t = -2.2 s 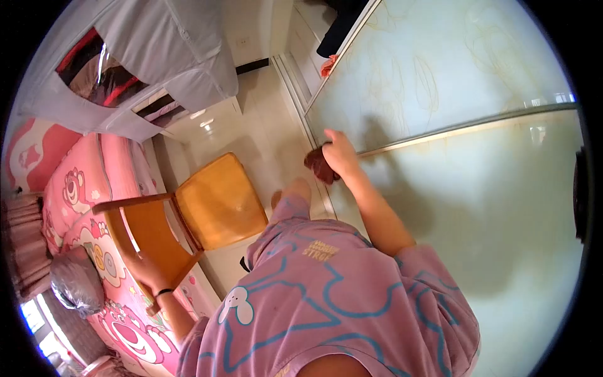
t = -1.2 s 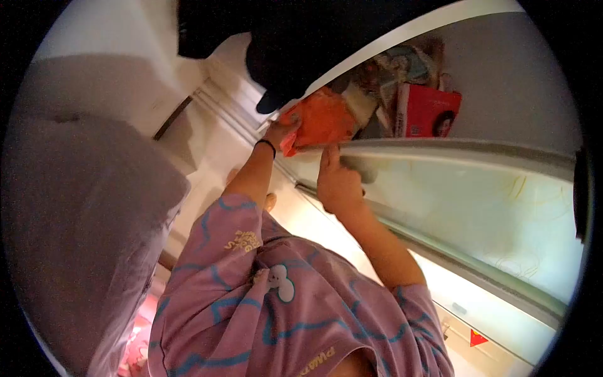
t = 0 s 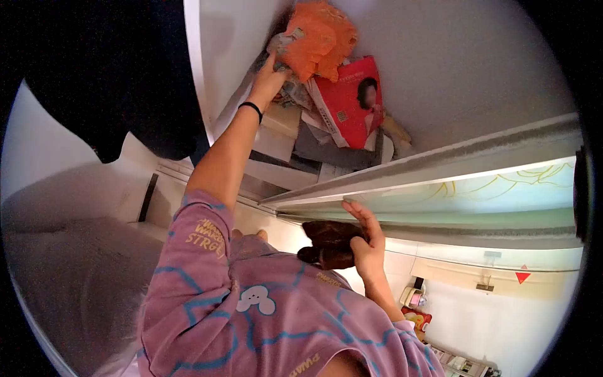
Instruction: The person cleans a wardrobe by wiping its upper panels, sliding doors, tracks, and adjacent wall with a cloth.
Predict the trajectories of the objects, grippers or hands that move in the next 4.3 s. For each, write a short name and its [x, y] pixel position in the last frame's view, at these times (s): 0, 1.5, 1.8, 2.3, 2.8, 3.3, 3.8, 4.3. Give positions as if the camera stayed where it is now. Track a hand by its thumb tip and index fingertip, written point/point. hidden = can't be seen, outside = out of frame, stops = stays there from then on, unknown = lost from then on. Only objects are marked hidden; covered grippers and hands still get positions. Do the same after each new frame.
brown cloth: [330, 244] [225, 213] [179, 194] [141, 184] [167, 226] [136, 230] [143, 248] [221, 244]
sliding glass door with rose pattern: [452, 193] [421, 89] [402, 49] outside outside hidden hidden hidden
dark clothes: [113, 75] outside [113, 9] hidden hidden hidden hidden hidden
left hand: [292, 69]/[275, 50] [172, 48]/[162, 9] [127, 37]/[143, 23] [55, 52]/[80, 43] [59, 58]/[49, 80] unknown
right hand: [352, 241]/[349, 204] [241, 191]/[216, 152] [184, 166]/[166, 131] [141, 159]/[121, 129] [169, 208]/[137, 172] [141, 208]/[112, 167] [153, 228]/[116, 179] [253, 243]/[224, 167]

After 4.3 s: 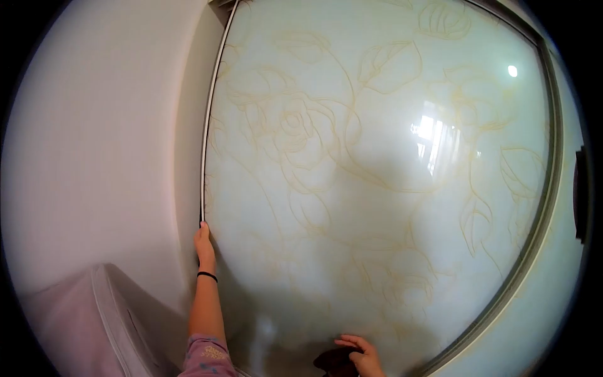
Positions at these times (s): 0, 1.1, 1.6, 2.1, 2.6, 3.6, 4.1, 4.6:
brown cloth: [337, 362] [335, 355] [334, 355] [318, 348] [301, 338] [300, 222] [247, 285] [247, 298]
sliding glass door with rose pattern: [367, 188] [325, 301] [280, 296] [290, 293] [300, 289] [243, 302] stops
left hand: [202, 222]/[211, 227] [212, 232]/[209, 235] [214, 235]/[215, 241] unknown

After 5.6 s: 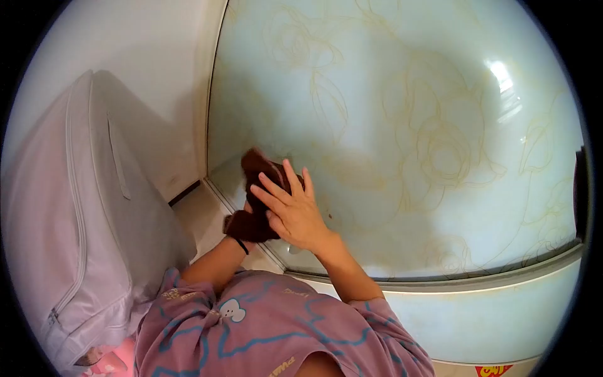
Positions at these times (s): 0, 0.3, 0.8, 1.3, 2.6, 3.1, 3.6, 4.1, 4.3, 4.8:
brown cloth: [261, 193] [212, 102] [359, 198] [243, 69] [413, 371] outside outside hidden [466, 371] outside
left hand: [263, 184]/[276, 173] [218, 100]/[226, 104] [366, 215]/[371, 204] [229, 42]/[220, 43] outside outside outside unknown
right hand: [274, 214]/[263, 186] [329, 258]/[320, 244] [448, 293]/[452, 280] [450, 252]/[473, 249] [399, 375]/[411, 373] outside outside outside outside [371, 359]/[380, 361]

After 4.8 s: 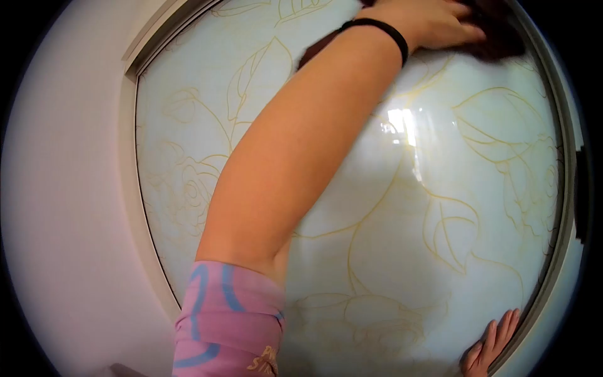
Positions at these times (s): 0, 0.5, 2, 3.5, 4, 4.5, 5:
brown cloth: [476, 30] [140, 107] outside [509, 79] [475, 317] [320, 118] [398, 368]
left hand: [471, 28]/[464, 7] [142, 75]/[139, 75] outside [531, 70]/[521, 34] [471, 346]/[510, 312] [363, 19]/[339, 1] outside/[405, 376]
right hand: [478, 344]/[494, 320] [492, 321]/[501, 290] [532, 307]/[558, 262] [553, 306]/[561, 266] [554, 294]/[565, 251] [561, 276]/[569, 232] unknown

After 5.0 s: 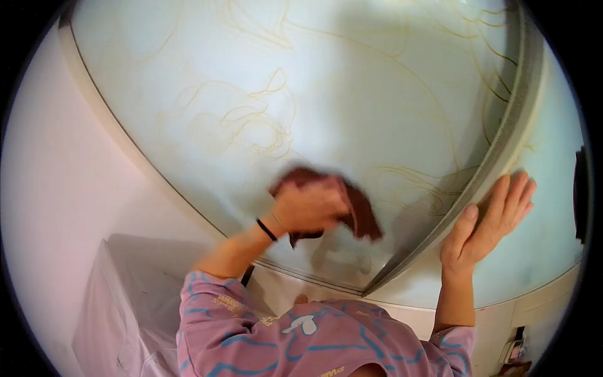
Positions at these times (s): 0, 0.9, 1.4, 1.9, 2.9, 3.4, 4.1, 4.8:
brown cloth: [330, 198] [255, 228] [392, 246] [306, 261] [289, 234] [276, 249] [335, 334] [324, 312]
left hand: [325, 222]/[336, 209] [234, 212]/[227, 212] [402, 264]/[414, 246] [284, 256]/[298, 245] [308, 229]/[289, 220] [254, 240]/[256, 242] [312, 325]/[325, 324] outside
right hand: [473, 207]/[505, 170] [475, 236]/[526, 209] [472, 242]/[520, 217] [454, 228]/[498, 210] [452, 230]/[505, 217] [441, 225]/[502, 210] [335, 315]/[331, 325] [320, 298]/[311, 307]

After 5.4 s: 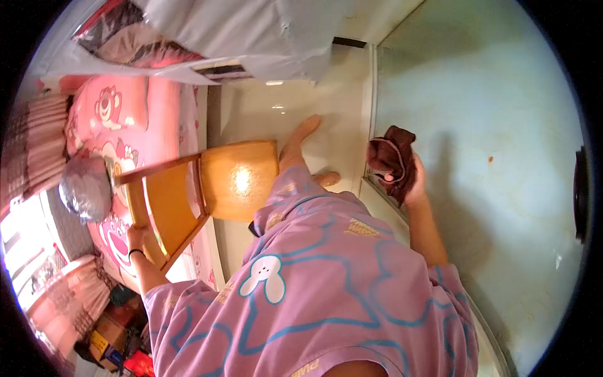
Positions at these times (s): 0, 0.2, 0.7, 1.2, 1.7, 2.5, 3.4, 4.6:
brown cloth: [392, 162] [391, 161] [430, 136] hidden [424, 99] [392, 98] [489, 78] [433, 42]
wooden chair: [200, 188] [196, 186] [201, 183] [186, 173] [186, 173] hidden hidden hidden
left hand: [146, 225]/[143, 224] [143, 224]/[140, 222] [127, 206]/[121, 207] [318, 148]/[323, 142] [308, 125]/[310, 120] [364, 106]/[366, 103] [358, 104]/[360, 102] [335, 112]/[325, 97]
right hand: [408, 152]/[392, 143] [409, 150]/[397, 140] [449, 126]/[438, 119] unknown

